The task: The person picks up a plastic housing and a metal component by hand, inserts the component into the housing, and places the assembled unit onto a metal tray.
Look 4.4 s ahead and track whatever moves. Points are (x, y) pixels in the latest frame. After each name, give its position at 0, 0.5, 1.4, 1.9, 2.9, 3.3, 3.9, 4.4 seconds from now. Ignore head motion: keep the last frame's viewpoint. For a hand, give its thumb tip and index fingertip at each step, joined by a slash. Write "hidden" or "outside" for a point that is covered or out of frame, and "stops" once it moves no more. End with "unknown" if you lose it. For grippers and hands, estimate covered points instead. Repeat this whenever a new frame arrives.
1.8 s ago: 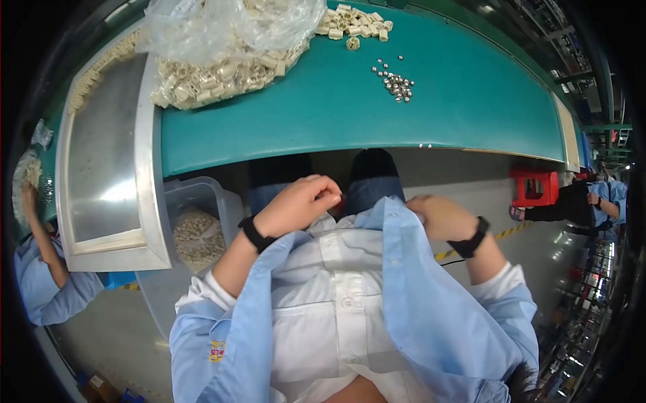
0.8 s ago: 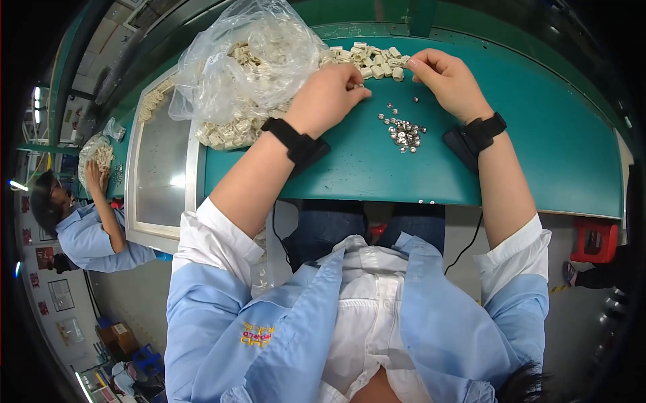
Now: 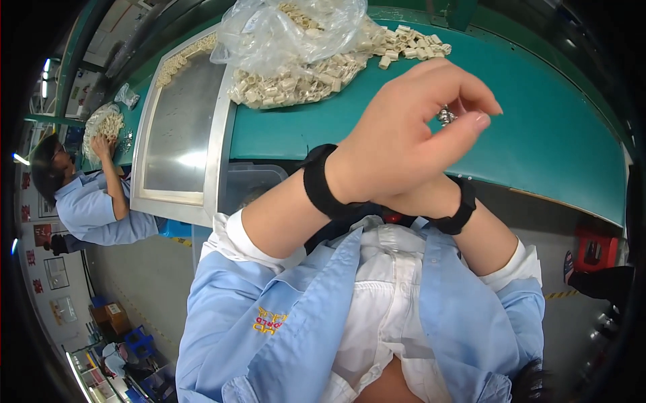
cream plastic housing: (385, 62) (385, 62) (385, 62) (389, 63) (395, 64) (400, 87) (407, 136) (415, 117)
left hand: (474, 115)/(482, 97) (407, 114)/(416, 99) (418, 187)/(424, 139) (412, 76)/(406, 54) (394, 77)/(381, 62) (406, 74)/(394, 60) (409, 141)/(412, 118) (418, 125)/(419, 108)
right hand: (354, 185)/(351, 148) (356, 209)/(354, 187) (477, 124)/(472, 112) (356, 207)/(359, 181) (453, 66)/(458, 68) (457, 58)/(459, 64) (443, 91)/(444, 89) (445, 93)/(450, 89)

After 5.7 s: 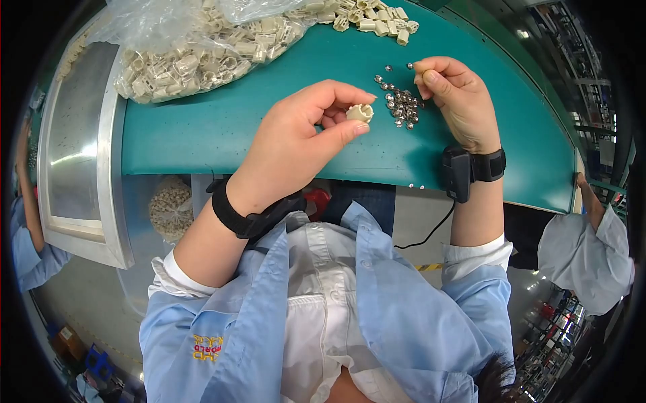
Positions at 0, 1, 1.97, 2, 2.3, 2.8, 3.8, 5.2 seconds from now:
cream plastic housing: (359, 114) (355, 112) (364, 111) (363, 110) (363, 112) (362, 122) (356, 127) hidden
small round metal component: (417, 73) (430, 80) (392, 109) (392, 108) (394, 108) (372, 120) hidden hidden
left hand: (359, 129)/(366, 102) (349, 127)/(359, 100) (359, 118)/(362, 101) (359, 118)/(362, 100) (358, 124)/(361, 98) (357, 128)/(365, 110) (352, 117)/(357, 115) (351, 121)/(361, 109)
right hand: (427, 73)/(416, 66) (436, 79)/(431, 74) (394, 107)/(388, 95) (394, 107)/(389, 94) (396, 108)/(393, 98) (379, 123)/(380, 111) (375, 127)/(383, 122) (435, 30)/(442, 30)

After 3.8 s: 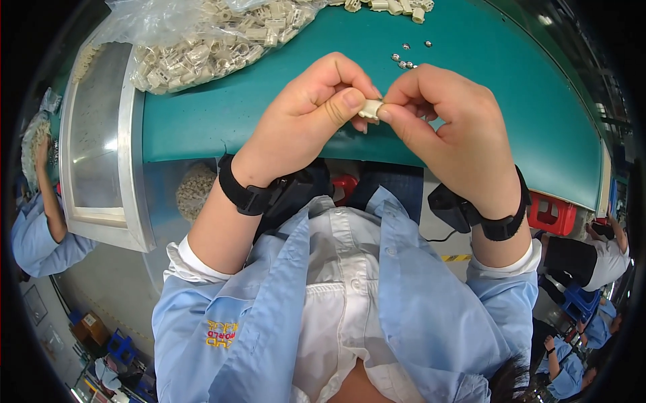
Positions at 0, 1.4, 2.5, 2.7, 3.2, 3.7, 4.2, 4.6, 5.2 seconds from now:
cream plastic housing: (370, 109) hidden hidden hidden (356, 1) (266, 178) (191, 186) (108, 201) (114, 207)
left hand: (363, 97)/(371, 95) (365, 102)/(376, 89) (331, 100)/(323, 81) (330, 102)/(320, 84) (317, 90)/(305, 73) (235, 181)/(243, 132) (202, 208)/(192, 185) (110, 197)/(100, 187) (121, 203)/(113, 196)
right hand: (392, 109)/(399, 103) (458, 8)/(466, 9) outside outside (363, 2)/outside (254, 199)/(232, 180) (398, 203)/(402, 190) (463, 145)/(460, 142) (459, 141)/(460, 140)

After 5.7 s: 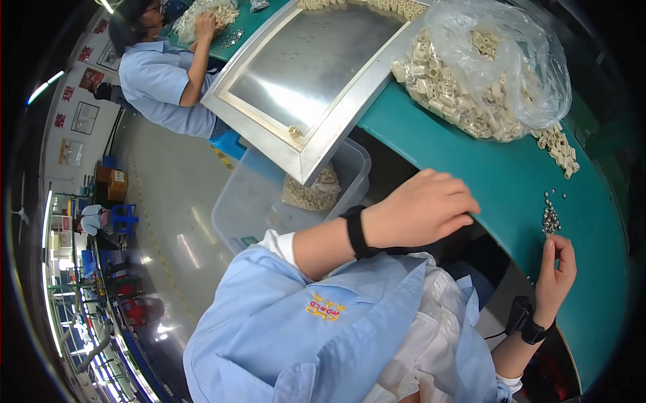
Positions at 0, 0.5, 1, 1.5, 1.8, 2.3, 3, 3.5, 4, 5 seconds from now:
cream plastic housing: (567, 174) (567, 174) (565, 166) (553, 204) (542, 216) (524, 203) (524, 198) (525, 196) (524, 198) (525, 208)
left hand: (461, 222)/(469, 208) (491, 183)/(495, 175) (493, 180)/(494, 175) (518, 202)/(519, 196) (531, 225)/(535, 211) (519, 209)/(523, 196) (514, 205)/(524, 196) (518, 201)/(524, 191) (516, 204)/(522, 193) (515, 213)/(525, 203)
right hand: (550, 239)/(548, 239) (559, 231)/(563, 226) (560, 173)/(568, 168) (543, 213)/(554, 197) (534, 227)/(542, 216) (548, 233)/(554, 219) (552, 209)/(553, 211) (559, 213)/(560, 209) (557, 216)/(558, 210) (559, 210)/(562, 202)

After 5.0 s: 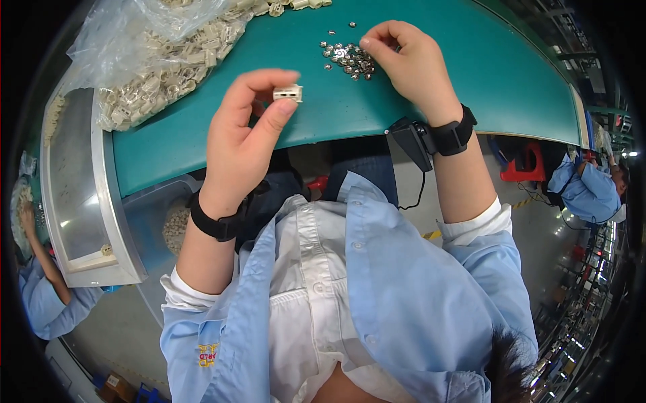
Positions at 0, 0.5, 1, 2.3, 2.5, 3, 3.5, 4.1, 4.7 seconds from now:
cream plastic housing: (288, 94) (382, 151) (408, 231) hidden hidden hidden (280, 51) (309, 17) (322, 33)
left hand: (295, 105)/(300, 83) (387, 162)/(402, 150) (412, 236)/(430, 232) (302, 70)/(304, 62) (307, 71)/(307, 68) (348, 101)/(338, 89) (281, 28)/(290, 32) (315, 1)/(322, 12) (324, 14)/(330, 23)
right hand: (368, 44)/(366, 33) (401, 1)/outside (359, 41)/(350, 32) (292, 293)/(276, 269) (304, 249)/(312, 215) (268, 250)/(268, 223) (390, 48)/(391, 42) (368, 45)/(371, 41) (376, 44)/(375, 36)

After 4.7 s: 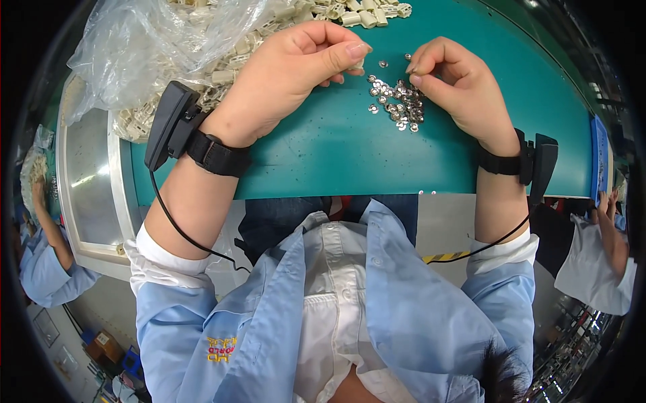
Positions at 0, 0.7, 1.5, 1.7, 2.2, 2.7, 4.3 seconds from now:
cream plastic housing: (355, 65) (350, 63) (317, 62) (323, 63) (361, 60) (341, 90) (349, 128)
left hand: (360, 46)/(366, 52) (353, 44)/(363, 53) (310, 49)/(321, 50) (318, 49)/(328, 49) (362, 44)/(374, 50) (332, 75)/(356, 75) (338, 121)/(362, 106)
right hand: (413, 80)/(413, 71) (430, 68)/(400, 50) (402, 59)/(393, 47) (404, 65)/(399, 61) (415, 67)/(405, 63) (420, 57)/(410, 44) (368, 127)/(358, 91)

